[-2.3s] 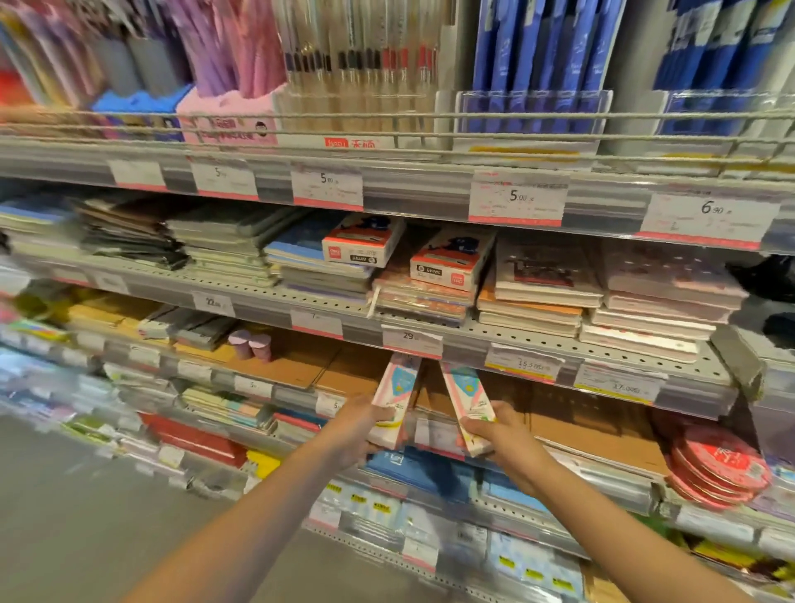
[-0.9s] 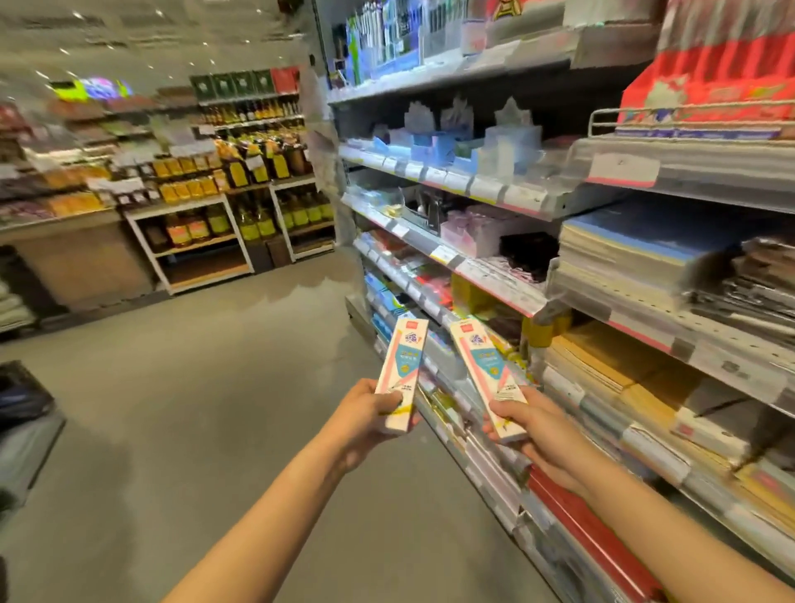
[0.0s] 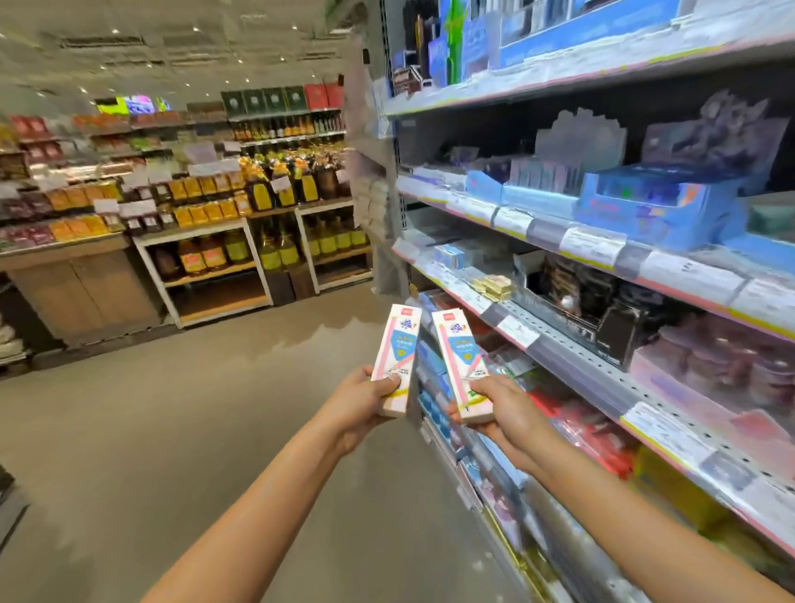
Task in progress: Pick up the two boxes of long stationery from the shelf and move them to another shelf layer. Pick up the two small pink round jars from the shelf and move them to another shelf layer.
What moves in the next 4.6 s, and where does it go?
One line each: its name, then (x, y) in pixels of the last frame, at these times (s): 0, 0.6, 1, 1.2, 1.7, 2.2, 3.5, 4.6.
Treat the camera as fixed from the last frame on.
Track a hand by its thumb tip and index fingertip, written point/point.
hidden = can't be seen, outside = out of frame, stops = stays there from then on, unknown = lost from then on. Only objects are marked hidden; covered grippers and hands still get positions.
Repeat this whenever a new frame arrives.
long white, pink and blue stationery box: (396, 358) (410, 265) (446, 250) (462, 251) (473, 257) stops
long white, pink and blue stationery box: (462, 363) (439, 271) (463, 258) (476, 259) (482, 261) stops
left hand: (400, 379)/(398, 373) (410, 279)/(408, 278) (447, 251)/(443, 259) (462, 250)/(463, 244) (458, 270)/(475, 262) (459, 271)/(472, 262) (457, 262)/(463, 264) outside
right hand: (469, 384)/(465, 382) (432, 279)/(429, 277) (451, 258)/(461, 261) (465, 258)/(476, 262) (463, 270)/(473, 269) (465, 273)/(481, 262) (463, 268)/(468, 264) outside

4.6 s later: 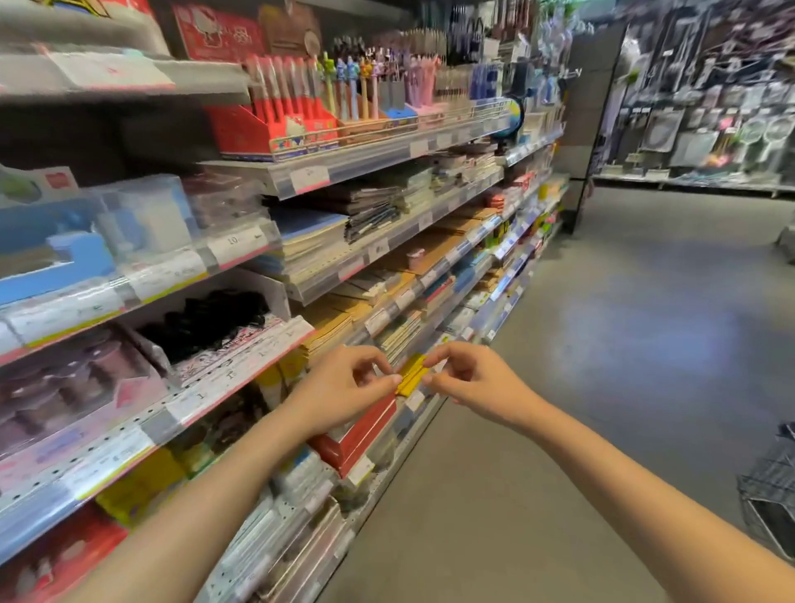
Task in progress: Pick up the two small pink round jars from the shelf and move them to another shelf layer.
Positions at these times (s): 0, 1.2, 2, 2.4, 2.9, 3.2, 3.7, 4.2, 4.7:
small pink round jar: (411, 260) (411, 260) (412, 259) (417, 259) (401, 277) (365, 304) (229, 368) (84, 393) (70, 394)
small pink round jar: (419, 256) (419, 256) (418, 254) (427, 249) (413, 263) (386, 280) (281, 320) (164, 335) (133, 357)
left hand: (401, 377)/(395, 381) (429, 257)/(426, 253) (419, 255)/(413, 255) (425, 260)/(416, 253) (411, 277)/(400, 270) (377, 306)/(369, 293) (256, 363)/(241, 347) (115, 387)/(84, 377) (87, 395)/(75, 406)
right hand: (418, 375)/(422, 370) (442, 251)/(439, 247) (419, 256)/(416, 258) (427, 255)/(419, 247) (413, 271)/(405, 264) (387, 288)/(376, 283) (281, 332)/(264, 323) (163, 347)/(141, 333) (131, 364)/(126, 355)

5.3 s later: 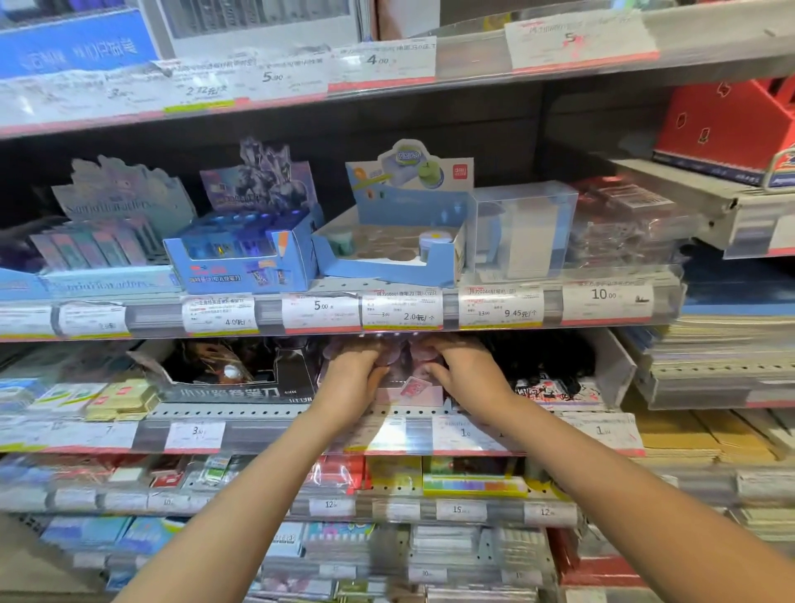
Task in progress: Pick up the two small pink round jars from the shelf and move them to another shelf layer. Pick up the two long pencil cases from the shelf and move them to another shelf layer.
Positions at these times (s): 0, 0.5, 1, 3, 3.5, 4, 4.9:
white pen box: hidden hidden hidden hidden (778, 441) (786, 446) (748, 584)
grey pen box: hidden hidden hidden outside outside outside (765, 503)
left hand: (383, 364)/(374, 367) (374, 376)/(378, 374) (406, 389)/(409, 366) unknown
right hand: (426, 365)/(417, 346) (427, 369)/(421, 358) (459, 381)/(454, 349) outside outside outside outside/(774, 507)

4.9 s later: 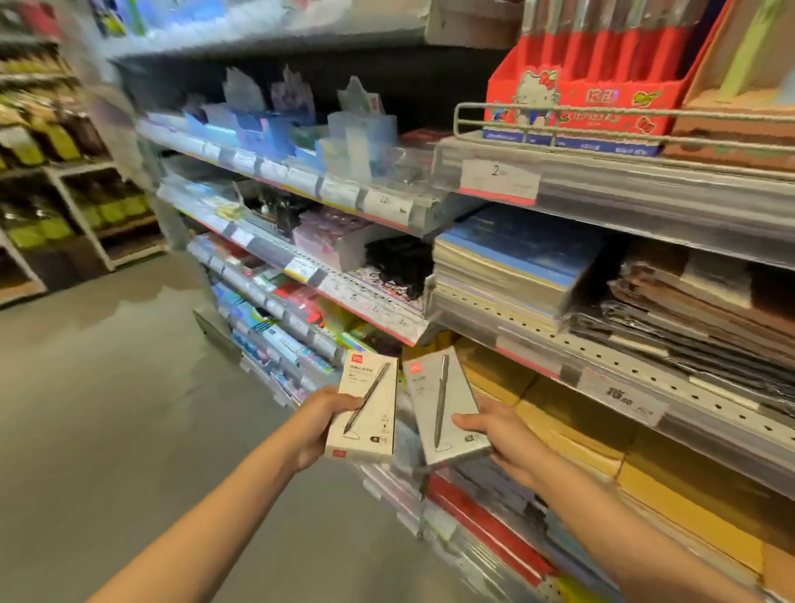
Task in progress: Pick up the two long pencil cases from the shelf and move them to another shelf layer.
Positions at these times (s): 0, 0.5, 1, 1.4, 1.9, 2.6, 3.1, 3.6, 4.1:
white pen box: (365, 405) (176, 366) (79, 308) (95, 246) (142, 202) (209, 195) (208, 192) (199, 184) (207, 183)
grey pen box: (445, 405) (216, 336) (118, 272) (121, 215) (130, 176) (136, 151) (153, 160) stops
left hand: (368, 410)/(374, 400) (139, 355)/(142, 354) (39, 290)/(43, 285) (65, 229)/(74, 224) (109, 192)/(116, 182) (166, 168)/(171, 166) (163, 169)/(170, 172) (154, 179)/(175, 174) (164, 179)/(177, 175)
right hand: (450, 420)/(442, 406) (239, 353)/(231, 350) (139, 287)/(136, 286) (135, 227)/(134, 226) (149, 192)/(146, 190) (163, 168)/(165, 170) (172, 171)/(190, 175) (164, 185)/(183, 178) (165, 179)/(175, 174)

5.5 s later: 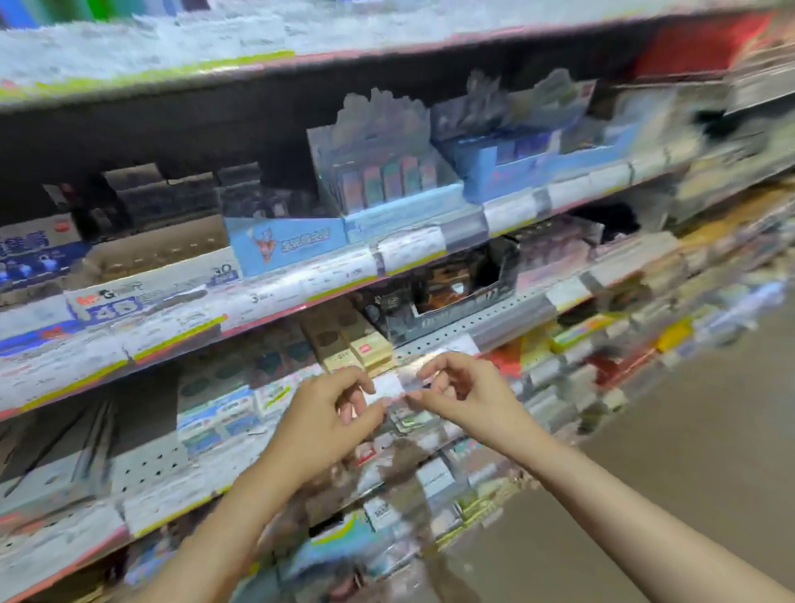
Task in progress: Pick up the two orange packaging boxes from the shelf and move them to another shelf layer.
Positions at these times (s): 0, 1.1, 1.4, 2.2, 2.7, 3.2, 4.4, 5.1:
left hand: (389, 401)/(377, 400) outside outside outside outside outside outside outside
right hand: (411, 397)/(421, 385) outside outside outside outside outside outside outside

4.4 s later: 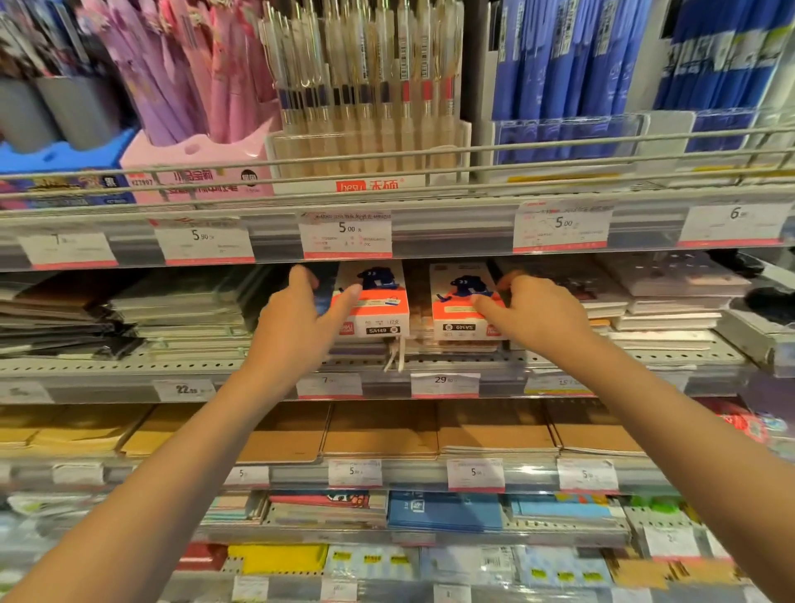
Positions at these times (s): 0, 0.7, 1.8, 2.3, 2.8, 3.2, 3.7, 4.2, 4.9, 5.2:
orange box with blue cartoon: (370, 300) (386, 322) (61, 450) outside outside outside outside outside outside outside
orange box with blue cartoon: (465, 300) (476, 313) (242, 388) outside outside outside outside outside outside outside
left hand: (356, 285)/(323, 282) (383, 329)/(372, 324) outside/(11, 487) unknown
right hand: (473, 295)/(502, 299) (478, 320)/(478, 322) (219, 415)/(216, 404) outside outside outside outside outside outside outside

